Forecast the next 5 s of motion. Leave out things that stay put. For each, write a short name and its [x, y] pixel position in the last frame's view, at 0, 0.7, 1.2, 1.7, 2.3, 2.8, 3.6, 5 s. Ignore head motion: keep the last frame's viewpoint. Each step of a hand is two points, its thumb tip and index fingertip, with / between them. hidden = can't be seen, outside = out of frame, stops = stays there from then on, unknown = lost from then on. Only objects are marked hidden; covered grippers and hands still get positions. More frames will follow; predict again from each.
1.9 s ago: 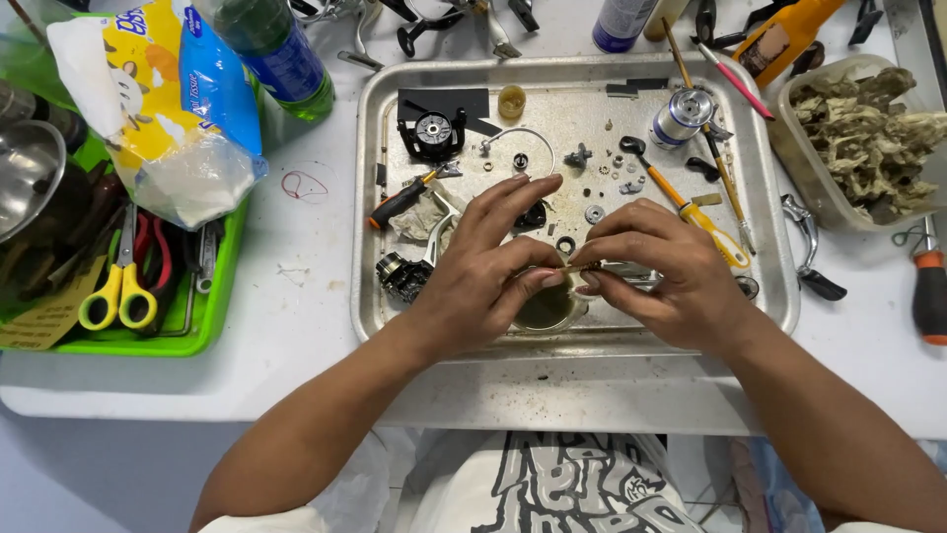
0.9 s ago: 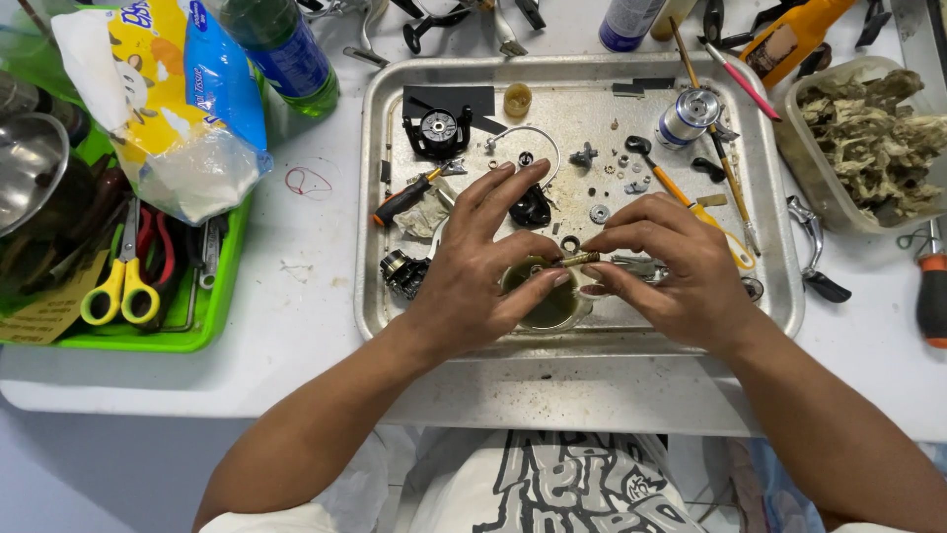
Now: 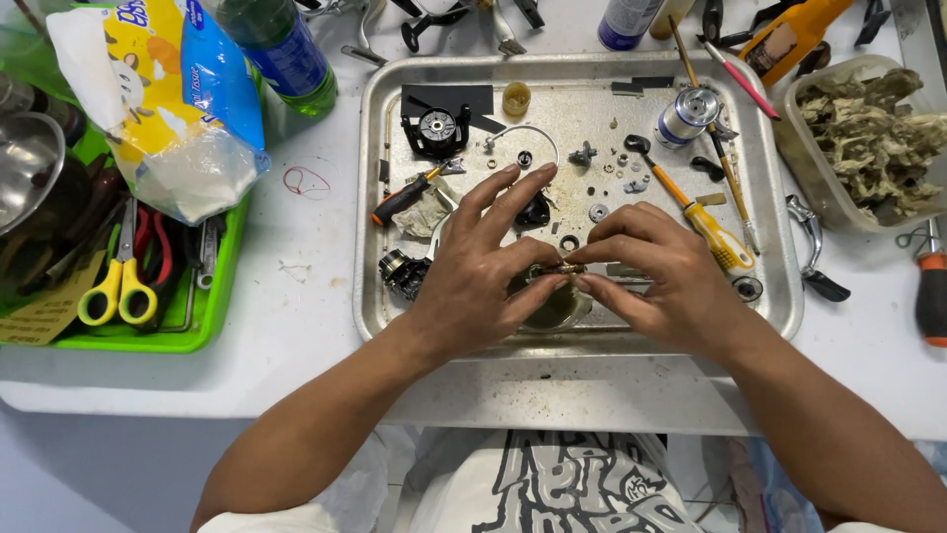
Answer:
small brass rod: [570, 268] [566, 267] [571, 262] [575, 259] [640, 232] [618, 273] [583, 276] [589, 259]
small metal sleeve: [552, 269] [551, 268] [553, 268] [556, 267] [572, 286] [570, 283] [560, 278] hidden
left hand: [565, 275]/[555, 263] [565, 274]/[556, 262] [565, 272]/[555, 260] [567, 269]/[559, 259] [563, 291]/[579, 268] [565, 295]/[570, 272] [565, 288]/[569, 268] [543, 307]/[556, 291]
right hand: [578, 274]/[577, 261] [577, 268]/[575, 259] [587, 260]/[581, 249] [594, 254]/[593, 242] [663, 231]/[656, 220] [638, 280]/[633, 260] [596, 279]/[600, 264] [599, 270]/[603, 250]

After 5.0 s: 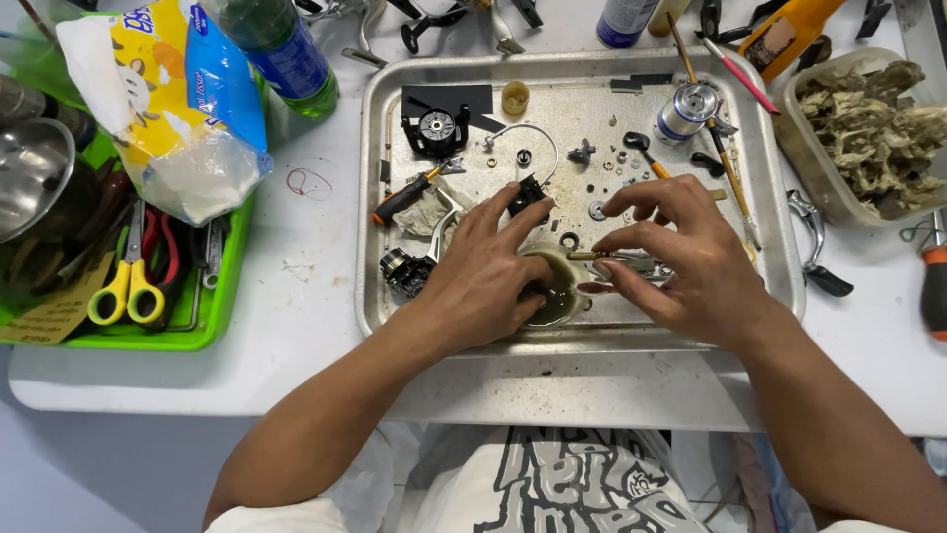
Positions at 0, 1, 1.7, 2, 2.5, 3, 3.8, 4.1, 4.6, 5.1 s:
small brass rod: [587, 256] [556, 273] [597, 237] [607, 243] stops
small metal sleeve: hidden [532, 272] [530, 272] [535, 273] [509, 221] hidden hidden hidden [421, 180] [431, 180]
crumpled stained tissue: [423, 213] [423, 213] [423, 213] [423, 213] [423, 213] [423, 213] hidden hidden [430, 249] [444, 213]
black reel body with silver foot: [407, 271] [407, 271] [407, 271] [407, 271] [407, 271] [407, 271] [404, 307] [397, 314] [402, 303] [402, 303]
left hand: [543, 304]/[556, 289] [528, 285]/[527, 263] [528, 288]/[533, 259] [531, 290]/[548, 263] [503, 236]/[502, 214] [458, 199]/[440, 183] [360, 146]/[335, 138] [303, 148]/[278, 139] [439, 192]/[417, 166] [442, 193]/[422, 170]
right hand: [597, 267]/[602, 247] [570, 278]/[571, 258] [620, 248]/[616, 226] [627, 244]/[617, 228] [608, 232]/[605, 208] [478, 209]/[470, 198] [361, 225]/[360, 225] [356, 254]/[366, 240] [466, 233]/[468, 230] [462, 188]/[450, 182]

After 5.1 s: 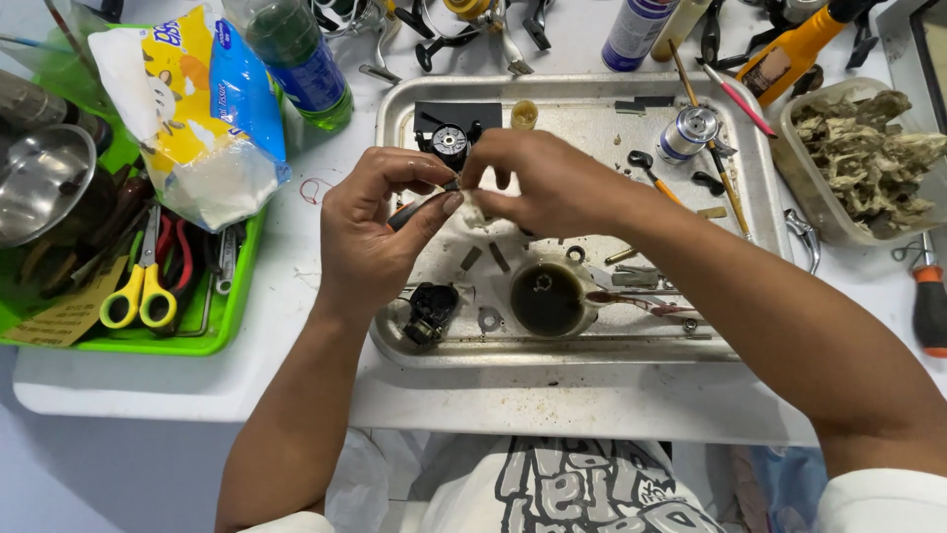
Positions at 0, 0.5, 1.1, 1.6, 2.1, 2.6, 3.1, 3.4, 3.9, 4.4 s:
crumpled stained tissue: [476, 212] [514, 229] [551, 263] [549, 280] [562, 287] [553, 297] [540, 265] [544, 272] [549, 266] [538, 254]
left hand: [462, 198]/[443, 176] [520, 231]/[518, 219] [557, 264]/[552, 229] [551, 267]/[544, 253] [545, 282]/[553, 265] [543, 289]/[534, 281] [539, 261]/[526, 243] [531, 254]/[530, 241] [547, 265]/[541, 227] [531, 235]/[529, 209]
right hand: [477, 195]/[465, 189] [527, 233]/[508, 232] [551, 227]/[552, 262] [553, 241]/[545, 278] [575, 252]/[559, 291] [560, 268]/[534, 280] [541, 277]/[546, 240] [552, 263]/[552, 234] [560, 240]/[553, 241] [548, 234]/[552, 225]

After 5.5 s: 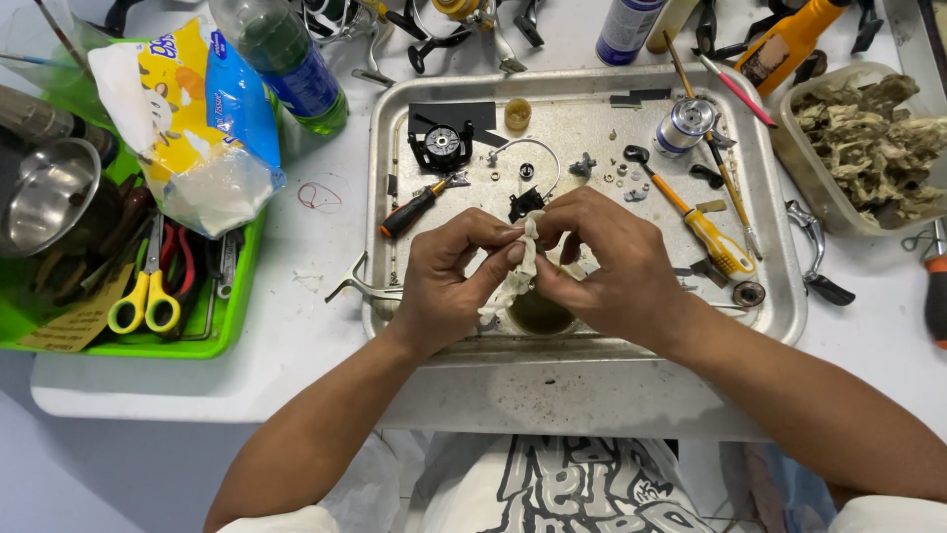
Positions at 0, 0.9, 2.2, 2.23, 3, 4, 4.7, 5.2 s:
small metal sleeve: hidden [541, 242] [540, 253] [540, 253] [549, 258] [547, 259] [588, 291] [583, 260]
crumpled stained tissue: [519, 269] [507, 270] [438, 235] stops
left hand: [524, 251]/[523, 236] [510, 236]/[503, 252] [543, 262]/[536, 232] [543, 260]/[536, 233] [549, 268]/[543, 245] [547, 272]/[541, 250] [589, 306]/[591, 284] [576, 277]/[575, 253]
right hand: [520, 251]/[536, 236] [544, 253]/[553, 235] [547, 258]/[546, 244] [547, 257]/[547, 243] [647, 293]/[634, 282] [645, 262]/[644, 246] [632, 258]/[625, 255] [668, 253]/[635, 233]

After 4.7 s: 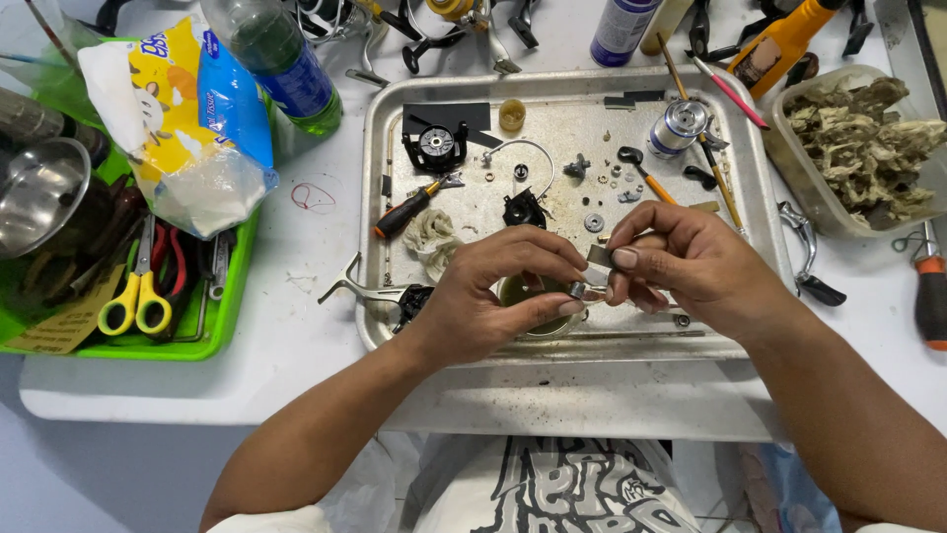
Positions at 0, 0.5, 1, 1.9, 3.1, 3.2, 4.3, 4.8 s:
small metal sleeve: [577, 290] [572, 259] [593, 273] [592, 302] [590, 291] hidden hidden [597, 260]
small gray sandpaper strip: [602, 258] [604, 263] [625, 284] hidden hidden hidden hidden hidden
left hand: [577, 305]/[579, 283] [566, 276]/[565, 252] [591, 290]/[590, 265] [587, 302]/[590, 294] [589, 292]/[593, 287] [589, 272]/[591, 264] [590, 249]/[593, 239] [592, 258]/[595, 251]
right hand: [621, 257]/[615, 254] [657, 252]/[625, 232] [658, 268]/[641, 268] [598, 296]/[595, 305] [597, 296]/[601, 300] [589, 270]/[590, 277] [587, 252]/[589, 255] [594, 270]/[595, 270]

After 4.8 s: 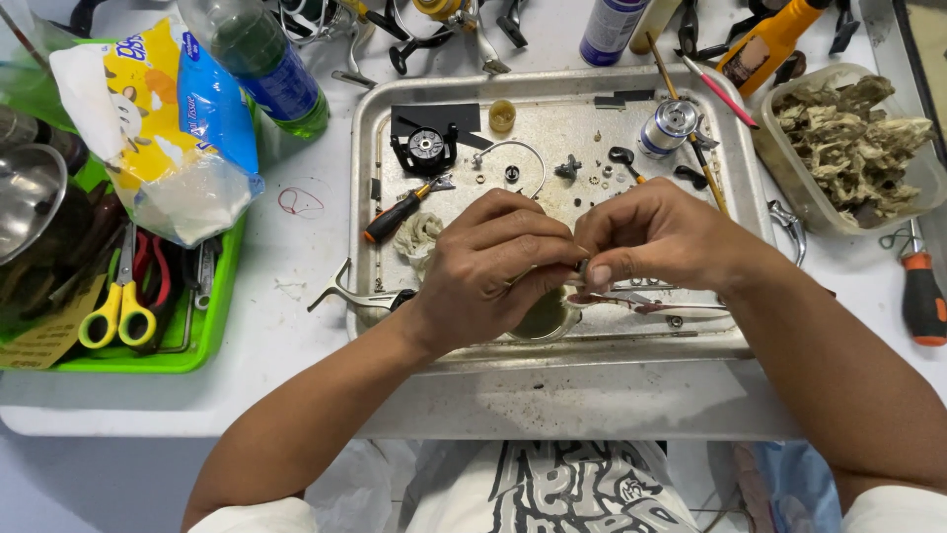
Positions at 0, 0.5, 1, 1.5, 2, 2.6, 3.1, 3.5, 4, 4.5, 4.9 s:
small metal sleeve: [583, 268] hidden hidden hidden hidden hidden [573, 247] [552, 228] [560, 240] [560, 237] [567, 249]
small gray sandpaper strip: hidden hidden hidden hidden hidden hidden hidden [587, 220] [567, 235] [564, 229] [570, 244]
left hand: [578, 267]/[581, 260] [586, 277]/[586, 272] [570, 257]/[572, 247] [574, 256]/[573, 245] [570, 254]/[568, 247] [568, 255]/[566, 250] [567, 254]/[565, 244] [539, 236]/[555, 215] [555, 251]/[563, 225] [567, 247]/[565, 229] [566, 249]/[565, 236]
right hand: [581, 277]/[581, 277] [589, 284]/[591, 289] [576, 251]/[575, 264] [574, 253]/[578, 264] [575, 248]/[571, 263] [568, 257]/[574, 266] [576, 248]/[569, 263] [603, 218]/[569, 207] [575, 246]/[580, 249] [570, 237]/[568, 246] [571, 251]/[567, 252]

